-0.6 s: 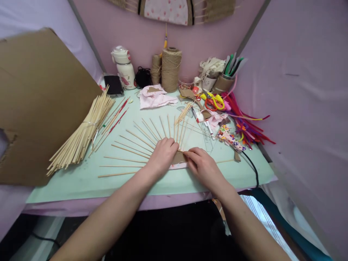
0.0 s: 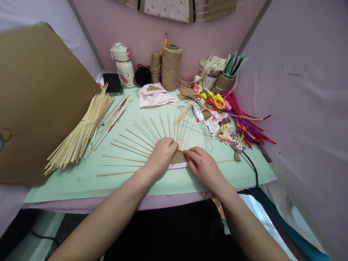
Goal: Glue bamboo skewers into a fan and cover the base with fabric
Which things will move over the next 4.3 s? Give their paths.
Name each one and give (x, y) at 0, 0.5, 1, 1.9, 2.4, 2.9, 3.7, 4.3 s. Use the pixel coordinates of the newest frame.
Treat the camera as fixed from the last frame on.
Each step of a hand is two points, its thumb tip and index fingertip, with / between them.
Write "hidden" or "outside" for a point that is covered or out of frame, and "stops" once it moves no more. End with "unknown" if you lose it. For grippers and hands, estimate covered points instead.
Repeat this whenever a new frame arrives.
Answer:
floral hot glue gun with glue stick: (228, 137) (228, 137) (228, 137) (234, 138) (238, 132) (253, 136) (240, 147) (223, 161)
left hand: (144, 149)/(143, 151) (144, 149)/(143, 153) (143, 153)/(144, 155) stops
right hand: (156, 156)/(149, 152) (156, 156)/(148, 153) (156, 157)/(149, 154) (197, 138)/(200, 131) (201, 134)/(203, 128) (209, 134)/(202, 140) (197, 148)/(202, 159) (184, 163)/(190, 169)

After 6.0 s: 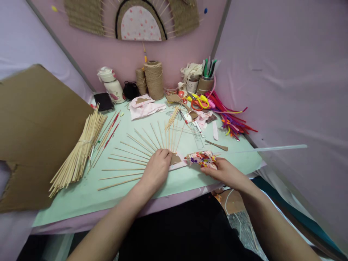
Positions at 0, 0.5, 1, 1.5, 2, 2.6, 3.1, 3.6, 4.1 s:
floral hot glue gun with glue stick: (202, 159) (202, 159) (203, 155) (193, 132) (212, 119) (208, 130) (206, 153) (198, 153) (194, 152)
right hand: (168, 166)/(172, 170) (168, 167)/(175, 170) (168, 162)/(175, 168) (152, 141)/(155, 145) (167, 123)/(167, 127) (168, 140)/(169, 142) (172, 163)/(180, 166) (167, 164)/(183, 168) (165, 164)/(184, 166)

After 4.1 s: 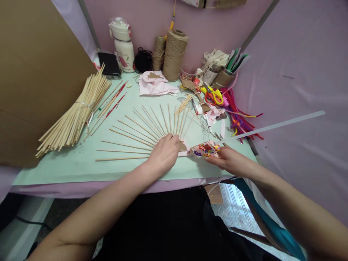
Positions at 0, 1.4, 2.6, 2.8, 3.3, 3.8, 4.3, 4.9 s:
right hand: (172, 155)/(191, 160) (172, 156)/(188, 162) (172, 156)/(182, 165) (172, 155)/(180, 165) (174, 156)/(186, 165) (173, 157)/(188, 165) (172, 155)/(177, 161) (173, 155)/(179, 162)

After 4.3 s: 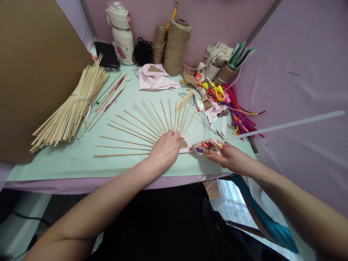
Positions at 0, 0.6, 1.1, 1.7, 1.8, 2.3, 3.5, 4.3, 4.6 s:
left hand: (143, 142)/(143, 144) (148, 138)/(148, 141) (216, 133)/(215, 136) (199, 123)/(200, 126) (176, 122)/(179, 127) (145, 137)/(147, 138) stops
right hand: (174, 152)/(177, 158) (174, 152)/(180, 159) (175, 152)/(190, 157) (177, 152)/(187, 158) (177, 152)/(186, 159) (175, 152)/(182, 159) (174, 152)/(188, 160) stops

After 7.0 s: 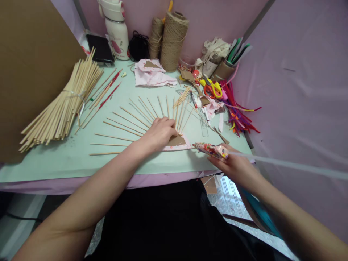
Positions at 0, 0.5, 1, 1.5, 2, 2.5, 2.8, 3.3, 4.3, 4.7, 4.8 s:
floral hot glue gun with glue stick: (212, 150) (197, 164) (196, 161) (197, 162) (195, 160) (196, 160) (196, 160) (196, 160) (243, 128) (229, 124) (228, 124)
right hand: (177, 154)/(173, 151) (171, 169)/(167, 162) (171, 168)/(168, 162) (171, 168)/(169, 161) (170, 168)/(167, 162) (171, 168)/(169, 166) (173, 168)/(170, 166) (172, 168)/(171, 168) (200, 133)/(199, 128) (198, 126)/(195, 118) (200, 125)/(196, 117)

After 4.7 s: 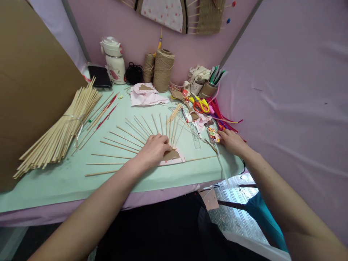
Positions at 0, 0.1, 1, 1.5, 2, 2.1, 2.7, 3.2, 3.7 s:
right hand: (188, 137)/(185, 130) (191, 137)/(186, 130) (176, 151)/(165, 149) (173, 155)/(164, 153) (170, 158)/(160, 154) (170, 159)/(158, 155) (169, 160)/(156, 156) (171, 159)/(158, 154) (183, 143)/(187, 148)

